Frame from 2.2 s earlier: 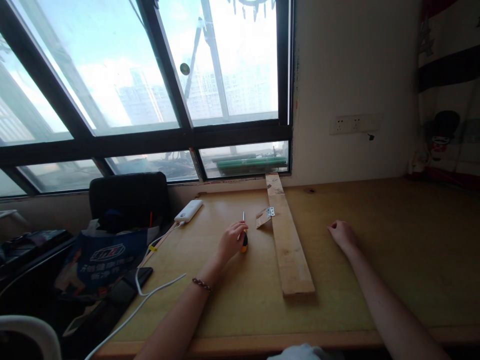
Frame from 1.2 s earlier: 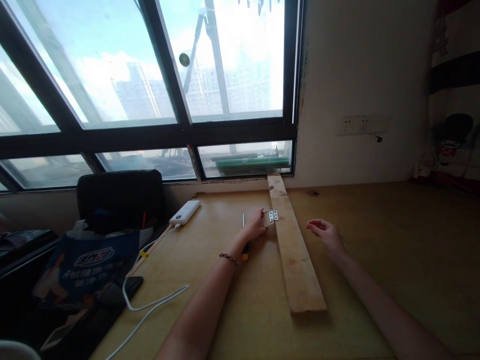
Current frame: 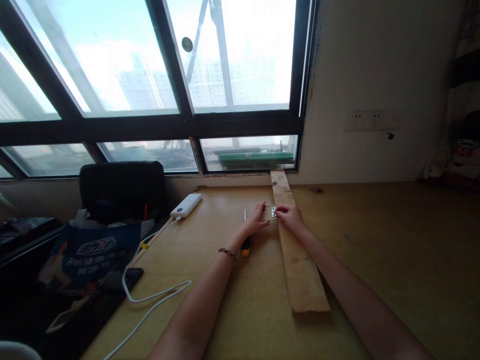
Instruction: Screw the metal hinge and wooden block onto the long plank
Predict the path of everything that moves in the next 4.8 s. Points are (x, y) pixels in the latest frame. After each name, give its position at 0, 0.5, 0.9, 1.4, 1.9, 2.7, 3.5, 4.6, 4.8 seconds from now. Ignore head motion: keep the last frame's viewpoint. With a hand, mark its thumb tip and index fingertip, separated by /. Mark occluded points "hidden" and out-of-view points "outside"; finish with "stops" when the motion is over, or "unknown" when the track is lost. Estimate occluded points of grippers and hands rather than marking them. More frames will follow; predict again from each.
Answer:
orange and black screwdriver: (245, 244) (245, 244) (245, 244) (245, 244) (245, 244) (237, 190) (242, 186) (258, 187) (259, 187)
left hand: (268, 223)/(268, 202) (267, 223)/(268, 202) (267, 223)/(268, 202) (268, 223)/(269, 202) (243, 212)/(250, 213) (238, 194)/(239, 186) (255, 187)/(251, 184) (269, 194)/(266, 191) (272, 193)/(268, 190)
right hand: (275, 211)/(275, 210) (275, 213)/(273, 211) (273, 216)/(274, 207) (273, 222)/(274, 200) (273, 222)/(274, 205) stops

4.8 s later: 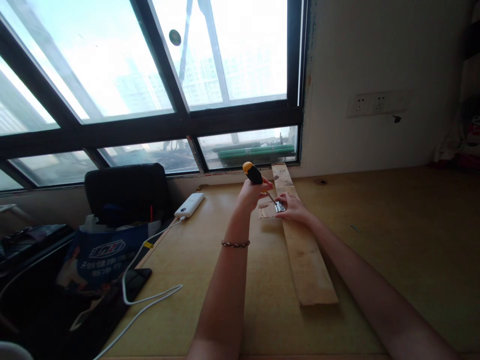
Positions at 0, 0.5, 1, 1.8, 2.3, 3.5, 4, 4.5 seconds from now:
orange and black screwdriver: (258, 181) (260, 180) (262, 180) (266, 180) (265, 176) (268, 178) (263, 177) (264, 178)
left hand: (272, 187)/(268, 184) (273, 187)/(270, 184) (278, 186)/(274, 183) (277, 191)/(271, 182) (275, 184)/(265, 174) (281, 184)/(269, 172) (276, 183)/(262, 172) (276, 186)/(268, 175)

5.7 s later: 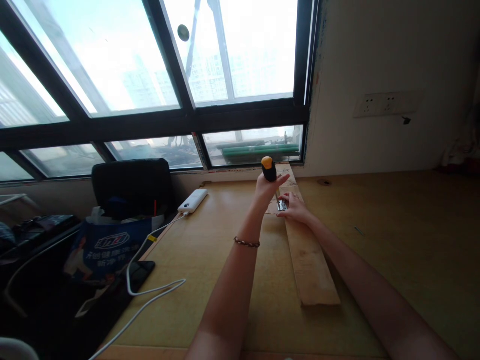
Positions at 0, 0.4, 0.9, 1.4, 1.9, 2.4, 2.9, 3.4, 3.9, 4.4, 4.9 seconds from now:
orange and black screwdriver: (271, 177) (272, 176) (272, 174) (275, 174) (272, 180) (270, 180) (272, 186) (272, 182) (266, 178) (242, 198) (246, 215)
left hand: (288, 176)/(276, 180) (286, 177)/(274, 179) (281, 176)/(271, 172) (282, 180)/(276, 171) (288, 183)/(278, 177) (282, 187)/(274, 176) (283, 199)/(283, 190) (283, 190)/(276, 187) (277, 187)/(270, 183) (251, 189)/(241, 189) (255, 212)/(249, 207)

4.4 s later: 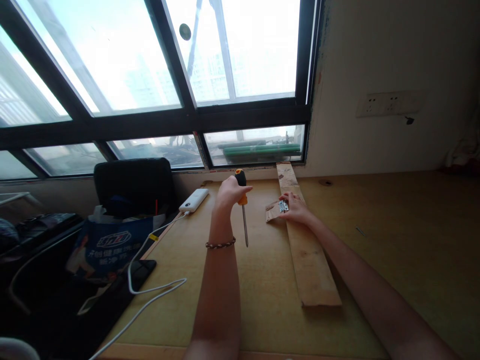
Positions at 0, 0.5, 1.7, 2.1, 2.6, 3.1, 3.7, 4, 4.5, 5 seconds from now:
orange and black screwdriver: (243, 198) (247, 215) (251, 217) stops
small metal screw: (359, 231) (359, 231) (359, 231) (360, 230) (361, 230) (338, 220) (306, 206) (289, 199) stops
left hand: (252, 189)/(242, 188) (255, 212)/(250, 207) (257, 217)/(252, 212) (258, 214)/(253, 207) (274, 203)/(268, 196) (274, 222)/(268, 207) (271, 217)/(276, 207) stops
right hand: (279, 216)/(281, 198) (278, 216)/(281, 198) (289, 197)/(292, 186) (351, 213)/(357, 220) (362, 233)/(368, 235) (360, 228)/(359, 229) (304, 201)/(303, 201) (288, 199)/(288, 199) (287, 202)/(287, 202) (286, 205)/(287, 204)

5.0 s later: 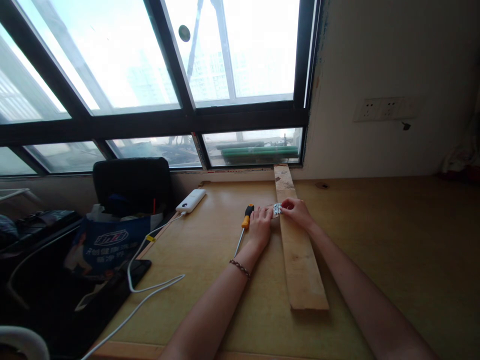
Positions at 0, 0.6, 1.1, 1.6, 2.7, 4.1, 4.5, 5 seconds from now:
orange and black screwdriver: (246, 222) (246, 222) (246, 222) (245, 222) (250, 182) (265, 181) (266, 180) (273, 178)
left hand: (268, 218)/(273, 209) (267, 219)/(273, 210) (268, 219)/(273, 210) (262, 218)/(265, 204) (259, 171)/(253, 177) (279, 176)/(273, 181) (281, 182)/(271, 186) (285, 188)/(276, 178)
right hand: (280, 208)/(281, 208) (281, 212)/(282, 208) (280, 215)/(280, 197) stops

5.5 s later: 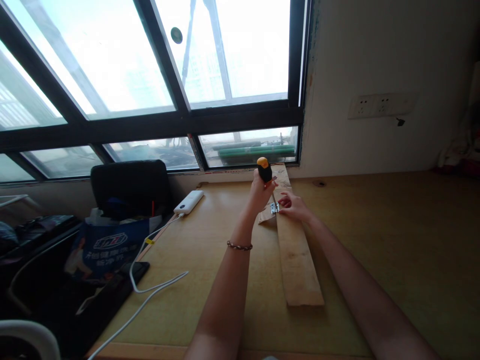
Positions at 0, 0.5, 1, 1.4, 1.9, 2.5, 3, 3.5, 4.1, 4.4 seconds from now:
orange and black screwdriver: (267, 177) (269, 177) (271, 178) (273, 178) (275, 182) (273, 181) (273, 182) (277, 183) (264, 174) (244, 179)
left hand: (277, 183)/(269, 175) (278, 182)/(273, 179) (280, 186)/(273, 181) (280, 189)/(277, 180) (287, 190)/(278, 182) (282, 190)/(273, 180) (281, 192)/(277, 181) (284, 191)/(281, 180) (273, 177)/(261, 170) (251, 172)/(243, 170)

